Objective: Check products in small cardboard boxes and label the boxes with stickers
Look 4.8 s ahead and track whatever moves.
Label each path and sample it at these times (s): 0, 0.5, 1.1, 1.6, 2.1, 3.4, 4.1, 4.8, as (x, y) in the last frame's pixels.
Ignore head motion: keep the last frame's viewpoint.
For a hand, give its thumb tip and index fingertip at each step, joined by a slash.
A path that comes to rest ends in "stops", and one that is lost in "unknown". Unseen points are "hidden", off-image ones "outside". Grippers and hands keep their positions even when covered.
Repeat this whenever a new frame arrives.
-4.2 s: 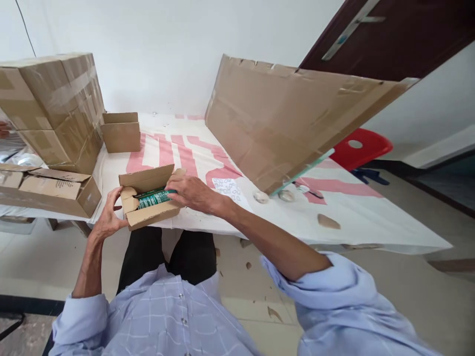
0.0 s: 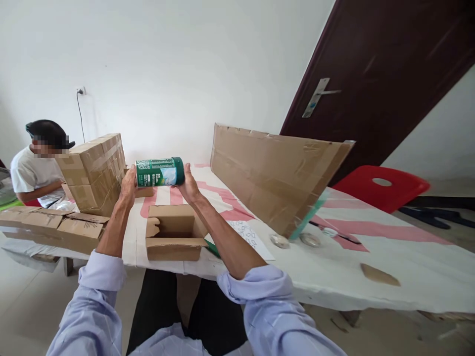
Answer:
small cardboard box with open flaps: (174, 234) (174, 234) (176, 232) (154, 212) (141, 203) (141, 183) stops
green cylindrical can: (160, 173) (158, 179) (144, 203) (148, 184) hidden hidden hidden hidden
small cardboard box with red packet: (82, 233) (82, 233) (82, 233) (82, 233) (82, 233) (82, 233) (99, 224) (161, 241)
left hand: (134, 162)/(142, 167) (137, 174)/(134, 165) (137, 194)/(135, 196) (128, 189)/(125, 186) (150, 216)/(147, 220) (176, 216)/(173, 205) (99, 225)/(105, 209) (139, 235)/(132, 220)
right hand: (189, 157)/(166, 173) (186, 181)/(180, 168) (199, 223)/(199, 223) (172, 202)/(175, 200) (181, 208)/(182, 207) (212, 248)/(211, 244) (211, 244)/(211, 241) (212, 248)/(212, 247)

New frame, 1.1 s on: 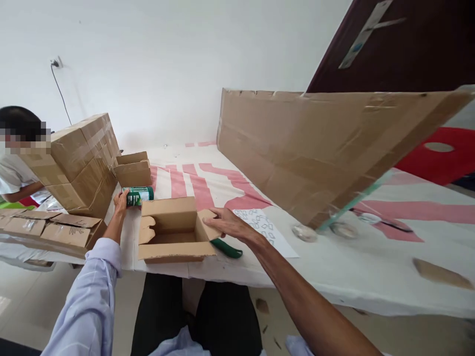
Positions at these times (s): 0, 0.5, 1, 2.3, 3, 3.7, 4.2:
small cardboard box with open flaps: (175, 232) (149, 208) (136, 197) (135, 172) stops
green cylindrical can: (138, 197) (136, 178) hidden hidden hidden hidden hidden
small cardboard box with red packet: (73, 235) (73, 235) (73, 235) (73, 235) (90, 225) (159, 241) hidden
left hand: (129, 188)/(127, 190) (112, 188)/(109, 183) (146, 212)/(143, 217) (175, 210)/(172, 197) (86, 230)/(93, 210) (130, 243)/(123, 223) unknown
right hand: (202, 221)/(202, 221) (169, 196)/(173, 193) (180, 202)/(181, 201) (218, 245)/(218, 239) (218, 239)/(217, 235) (219, 244)/(218, 242) (219, 245)/(218, 242)

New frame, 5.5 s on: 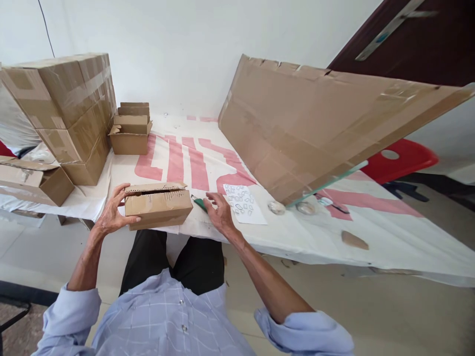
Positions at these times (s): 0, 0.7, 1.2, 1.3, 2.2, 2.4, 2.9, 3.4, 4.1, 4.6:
small cardboard box with red packet: (158, 207) (156, 208) (159, 208) (159, 208) (160, 208) (159, 208) (159, 206) (169, 198) (172, 194) (173, 191)
left hand: (141, 218)/(137, 195) (141, 227)/(133, 212) (142, 227)/(137, 204) (142, 227)/(137, 201) (143, 221)/(136, 191) (142, 219)/(135, 190) (142, 217)/(135, 188) (152, 210)/(144, 182) (153, 206)/(144, 179) (153, 205)/(146, 179)
right hand: (204, 199)/(202, 195) (180, 216)/(179, 209) (184, 210)/(187, 196) (187, 208)/(188, 196) (189, 197)/(187, 204) (190, 205)/(185, 206) (197, 204)/(194, 204) (209, 200)/(204, 198) stops

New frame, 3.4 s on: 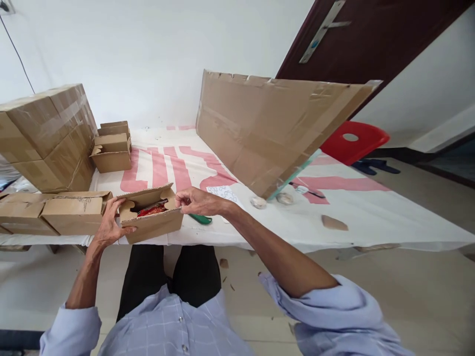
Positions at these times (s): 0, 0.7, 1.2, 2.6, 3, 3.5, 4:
small cardboard box with red packet: (150, 215) (153, 210) (154, 206) stops
left hand: (137, 228)/(127, 201) (137, 224)/(127, 199) (138, 222)/(129, 198) (136, 217)/(148, 214) (136, 218)/(147, 216) (138, 217)/(148, 217) (140, 215)/(148, 215)
right hand: (186, 212)/(182, 210) (189, 211)/(181, 209) (190, 210)/(182, 210) (186, 214)/(185, 214) (186, 215)/(184, 218) (186, 211)/(190, 216) (186, 202)/(189, 207)

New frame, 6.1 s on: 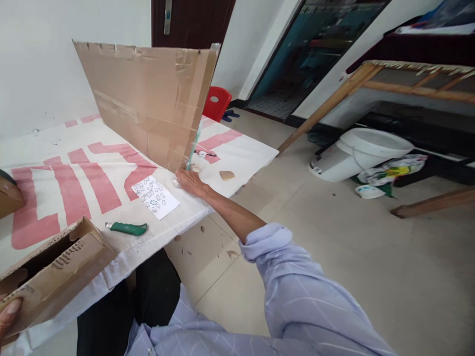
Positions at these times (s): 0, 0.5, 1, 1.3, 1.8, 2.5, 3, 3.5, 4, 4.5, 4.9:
small cardboard box with red packet: hidden hidden hidden (59, 286) (65, 317) (76, 306) (82, 295) (81, 295) (26, 347) (43, 317) (47, 314)
right hand: (179, 178)/(176, 178) (178, 179)/(176, 178) (177, 186)/(175, 187) (146, 206)/(145, 200) (108, 330)/(104, 327) (93, 287)/(82, 283) (96, 294)/(87, 297) (98, 299)/(92, 285) outside (34, 323)/(42, 316) (35, 319)/(43, 316)

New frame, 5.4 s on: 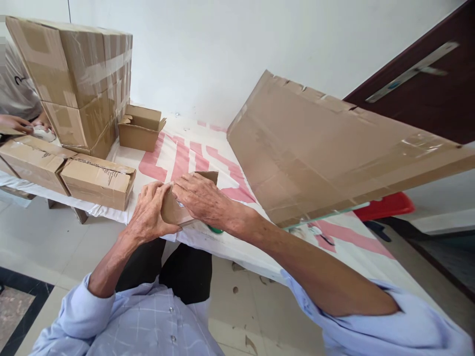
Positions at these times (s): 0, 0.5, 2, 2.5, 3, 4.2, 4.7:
small cardboard box with red packet: (184, 201) (186, 200) hidden hidden hidden (192, 204) (193, 204)
right hand: (183, 193)/(174, 197) (195, 181)/(196, 188) (264, 217)/(260, 217) (260, 216)/(256, 216) (260, 217)/(255, 219) (193, 200)/(191, 206) (190, 207)/(192, 208)

